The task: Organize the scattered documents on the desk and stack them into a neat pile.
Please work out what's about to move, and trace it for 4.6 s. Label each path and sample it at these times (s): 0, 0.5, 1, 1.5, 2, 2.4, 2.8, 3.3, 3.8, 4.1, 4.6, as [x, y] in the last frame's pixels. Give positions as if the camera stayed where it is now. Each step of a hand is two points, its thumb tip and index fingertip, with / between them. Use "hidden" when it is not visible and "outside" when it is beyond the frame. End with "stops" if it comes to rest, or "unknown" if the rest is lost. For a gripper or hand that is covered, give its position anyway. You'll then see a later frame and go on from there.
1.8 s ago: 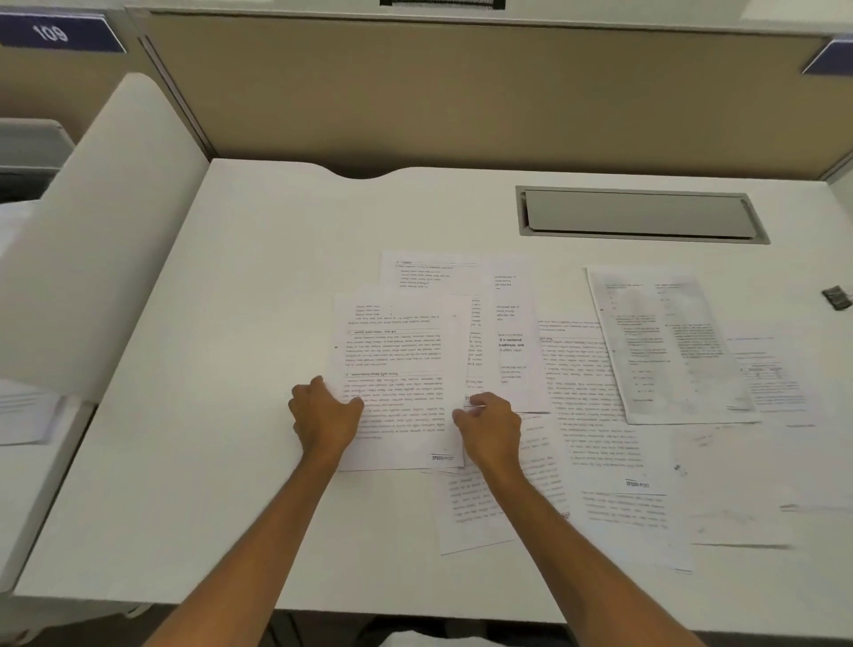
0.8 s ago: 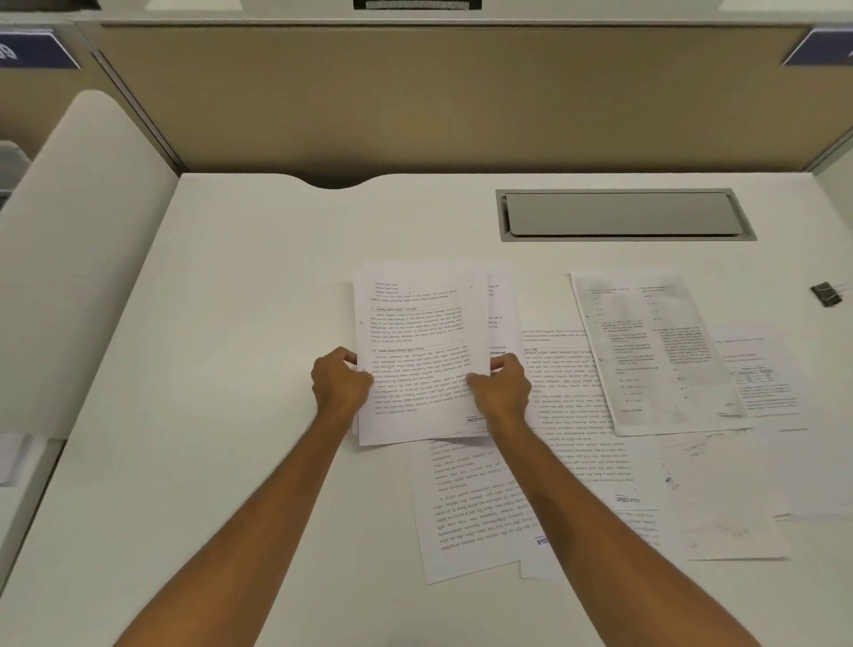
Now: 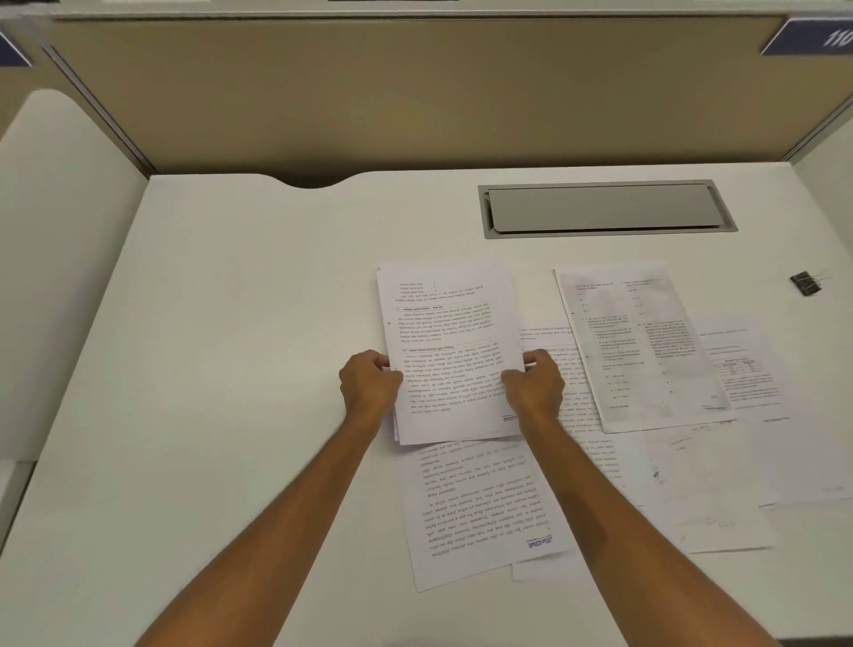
stack of printed papers: [453, 350] [456, 346] [466, 432] [459, 449] [473, 441] [523, 421] [631, 376] [675, 342] [667, 343] [671, 338] [637, 371]
left hand: [395, 375]/[394, 367] [400, 377]/[398, 368] [398, 477]/[390, 462] [409, 476]/[401, 481] [410, 482]/[410, 472] [447, 449]/[451, 435] [552, 403]/[553, 387] [611, 364]/[613, 350] [617, 358]/[596, 350] [616, 360]/[608, 347] [560, 387]/[557, 372]
right hand: [509, 376]/[516, 362] [514, 362]/[516, 350] [529, 451]/[533, 442] [520, 456]/[537, 444] [535, 459]/[533, 434] [588, 444]/[589, 418] [699, 401]/[691, 389] [728, 362]/[730, 351] [727, 354]/[727, 341] [724, 353]/[725, 341] [707, 397]/[705, 383]

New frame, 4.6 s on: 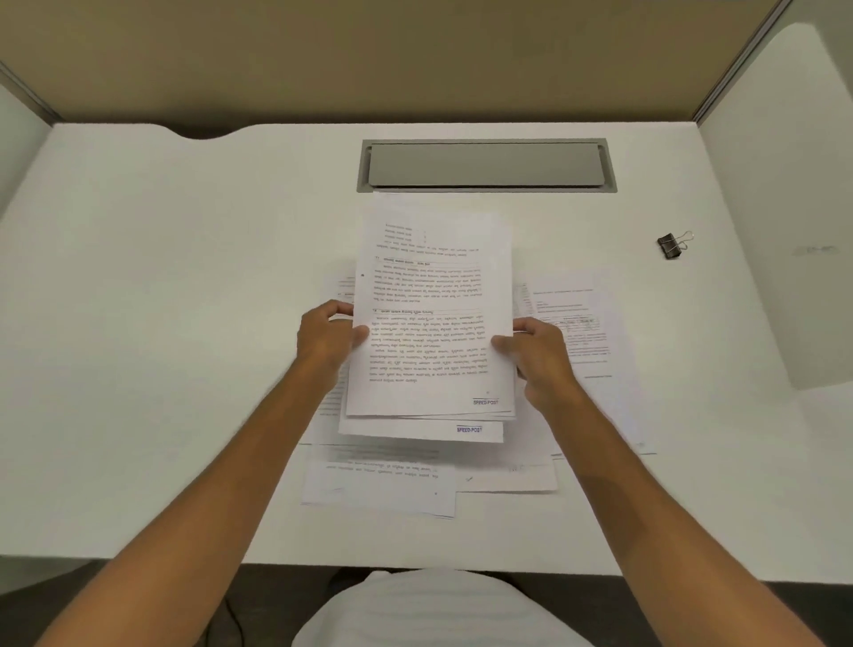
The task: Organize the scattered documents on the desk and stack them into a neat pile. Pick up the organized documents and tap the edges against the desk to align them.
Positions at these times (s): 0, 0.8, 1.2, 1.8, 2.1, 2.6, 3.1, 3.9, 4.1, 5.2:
stack of printed papers: [431, 315] [382, 372] [392, 370] [469, 360] [455, 367] [468, 355] [569, 343] [561, 348] [559, 349] [462, 239]
left hand: [365, 328]/[361, 314] [320, 381]/[317, 368] [329, 384]/[336, 372] [408, 367]/[406, 356] [409, 370]/[400, 362] [413, 365]/[409, 342] [520, 352]/[512, 340] [510, 349]/[498, 348] [506, 353]/[503, 343] [395, 286]/[379, 250]
right hand: [497, 343]/[497, 330] [432, 382]/[443, 375] [456, 372]/[455, 356] [530, 366]/[529, 358] [527, 368]/[534, 356] [534, 363]/[538, 357] [632, 354]/[632, 347] [622, 348]/[634, 349] [619, 350]/[625, 351] [540, 280]/[542, 254]

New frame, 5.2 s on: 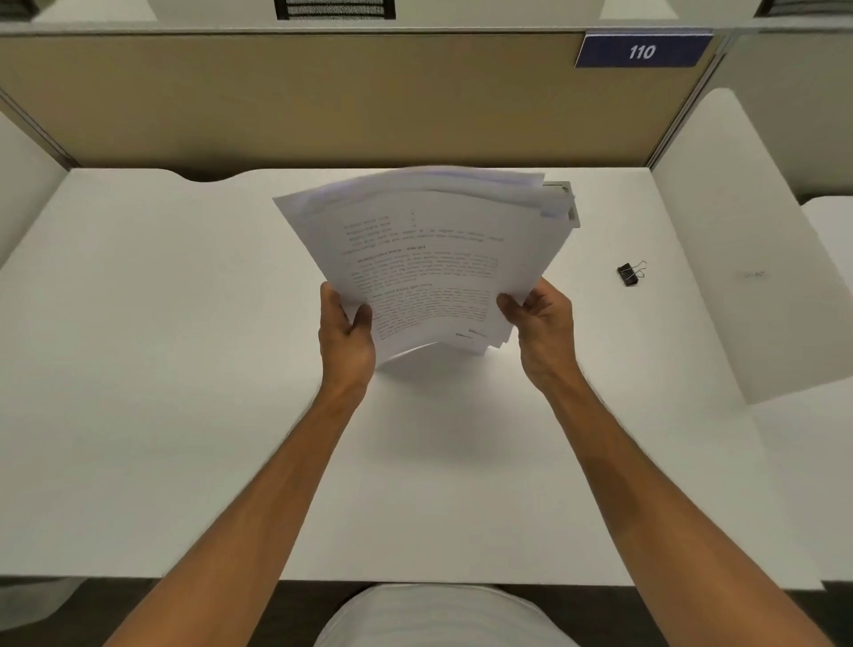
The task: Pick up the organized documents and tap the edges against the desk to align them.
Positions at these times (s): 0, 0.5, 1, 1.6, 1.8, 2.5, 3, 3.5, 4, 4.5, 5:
stack of printed papers: [429, 264] [422, 270] [422, 291] [428, 287] [429, 292] [428, 294] [429, 290] [424, 288] [400, 297] [427, 319] [422, 335]
left hand: [371, 306]/[357, 274] [358, 303]/[352, 276] [363, 305]/[348, 277] [357, 258]/[352, 256] [353, 259]/[349, 260] [360, 286]/[362, 277] [371, 298]/[362, 283] [342, 290]/[347, 299] [386, 280]/[375, 260] [321, 324]/[320, 292] [319, 342]/[321, 325]
right hand: [498, 299]/[500, 277] [489, 299]/[489, 281] [480, 309]/[483, 286] [505, 210]/[488, 239] [506, 217]/[501, 249] [472, 313]/[490, 279] [482, 300]/[488, 269] [493, 288]/[531, 241] [478, 271]/[463, 255] [507, 305]/[500, 290] [505, 330]/[504, 308]

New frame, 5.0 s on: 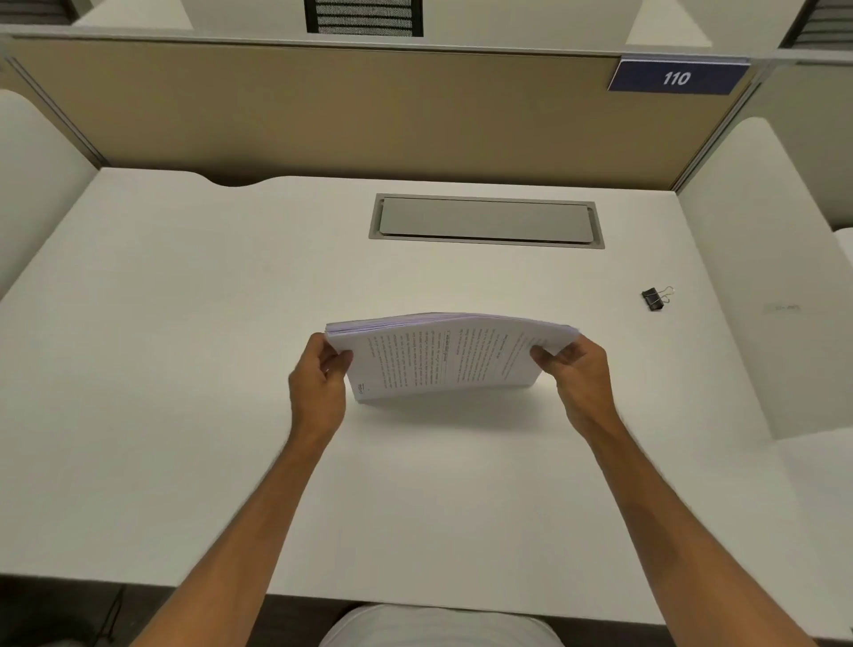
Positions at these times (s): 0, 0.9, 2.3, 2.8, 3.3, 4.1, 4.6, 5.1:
stack of printed papers: [449, 355] [451, 351] [448, 351] [448, 353] [445, 355] [518, 408] [493, 356] [495, 333]
left hand: [345, 356]/[349, 340] [343, 333]/[353, 341] [331, 354]/[348, 337] [331, 365]/[349, 347] [326, 368]/[348, 351] [491, 340]/[485, 304] [422, 290]/[425, 273] [406, 296]/[423, 297]
right hand: [534, 353]/[534, 331] [540, 334]/[545, 333] [555, 349]/[543, 335] [546, 361]/[539, 341] [551, 362]/[533, 339] [561, 308]/[539, 325] [592, 322]/[627, 246] [556, 322]/[555, 302]

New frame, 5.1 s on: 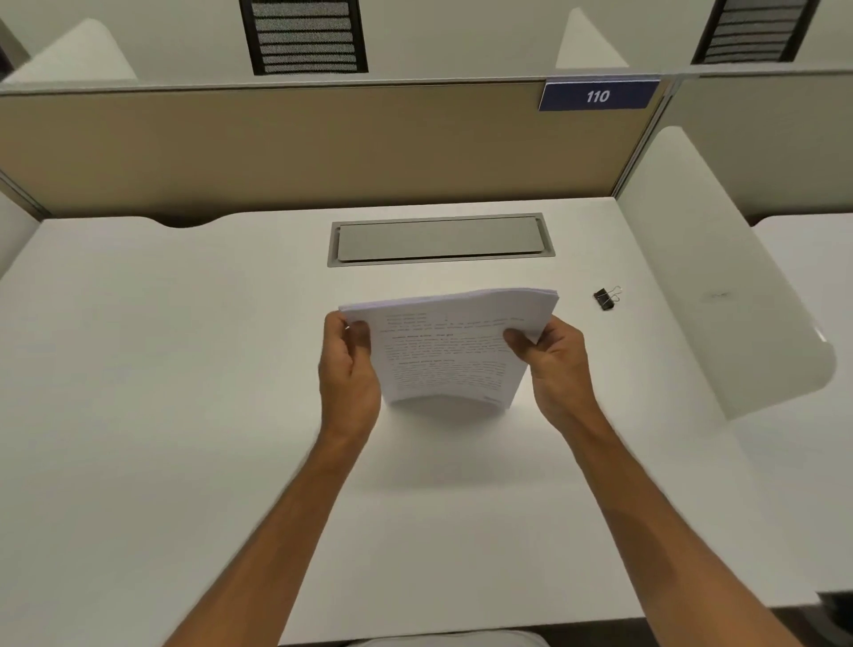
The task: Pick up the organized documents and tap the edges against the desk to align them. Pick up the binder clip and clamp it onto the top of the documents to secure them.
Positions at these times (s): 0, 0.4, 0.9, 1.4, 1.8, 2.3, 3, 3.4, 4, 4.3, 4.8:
stack of printed papers: [448, 350] [455, 347] [447, 343] [447, 348] [446, 349] [450, 377] [539, 383] [568, 380] stops
black binder clip: [604, 299] [604, 299] [604, 299] [604, 299] [604, 299] [604, 299] [604, 299] [604, 299] [604, 299] [604, 300] [586, 267]
left hand: [357, 323]/[374, 322] [371, 347]/[391, 343] [367, 356]/[383, 348] [374, 365]/[388, 353] [370, 340]/[378, 346] [368, 352]/[377, 344] [459, 298]/[455, 296] [497, 312]/[492, 309] stops
right hand: [506, 332]/[502, 314] [512, 344]/[507, 324] [500, 350]/[494, 327] [499, 358]/[493, 333] [501, 345]/[491, 322] [505, 362]/[499, 329] [589, 368]/[580, 338] [613, 368]/[604, 348] [632, 280]/[641, 289] [618, 283]/[626, 290] [599, 258]/[603, 253]

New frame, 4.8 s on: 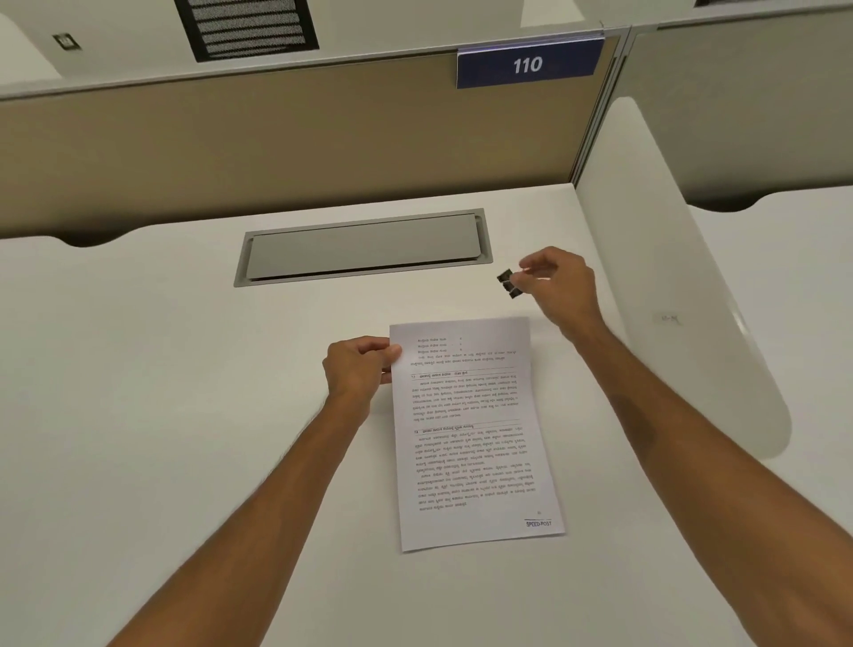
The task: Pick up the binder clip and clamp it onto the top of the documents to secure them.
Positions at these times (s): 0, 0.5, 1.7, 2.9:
stack of printed papers: [472, 427] [472, 426] [461, 423] [558, 348]
black binder clip: [510, 283] [440, 296] [395, 323] [486, 259]
left hand: [396, 351]/[390, 346] [398, 348]/[393, 346] [383, 349]/[377, 343] [490, 343]/[484, 340]
right hand: [513, 277]/[522, 270] [445, 293]/[444, 277] [470, 297]/[509, 240] [619, 348]/[620, 347]

